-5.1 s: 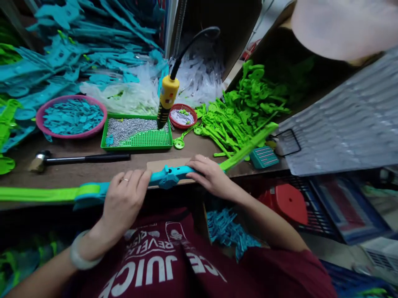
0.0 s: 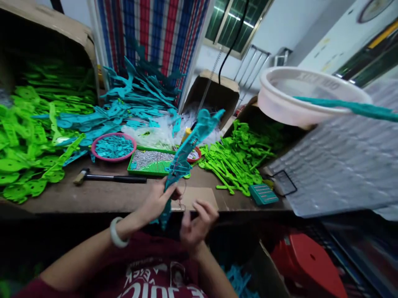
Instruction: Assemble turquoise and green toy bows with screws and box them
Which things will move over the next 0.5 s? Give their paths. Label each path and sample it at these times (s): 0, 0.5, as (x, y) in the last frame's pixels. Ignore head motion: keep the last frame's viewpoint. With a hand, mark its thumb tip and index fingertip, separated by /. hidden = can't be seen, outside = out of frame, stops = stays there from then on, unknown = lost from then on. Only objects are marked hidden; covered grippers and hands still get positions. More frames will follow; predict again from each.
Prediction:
turquoise plastic bow body: (182, 161) (180, 190)
left hand: (179, 182)/(179, 192) (130, 156)/(139, 154)
right hand: (191, 206)/(197, 198) (198, 188)/(198, 178)

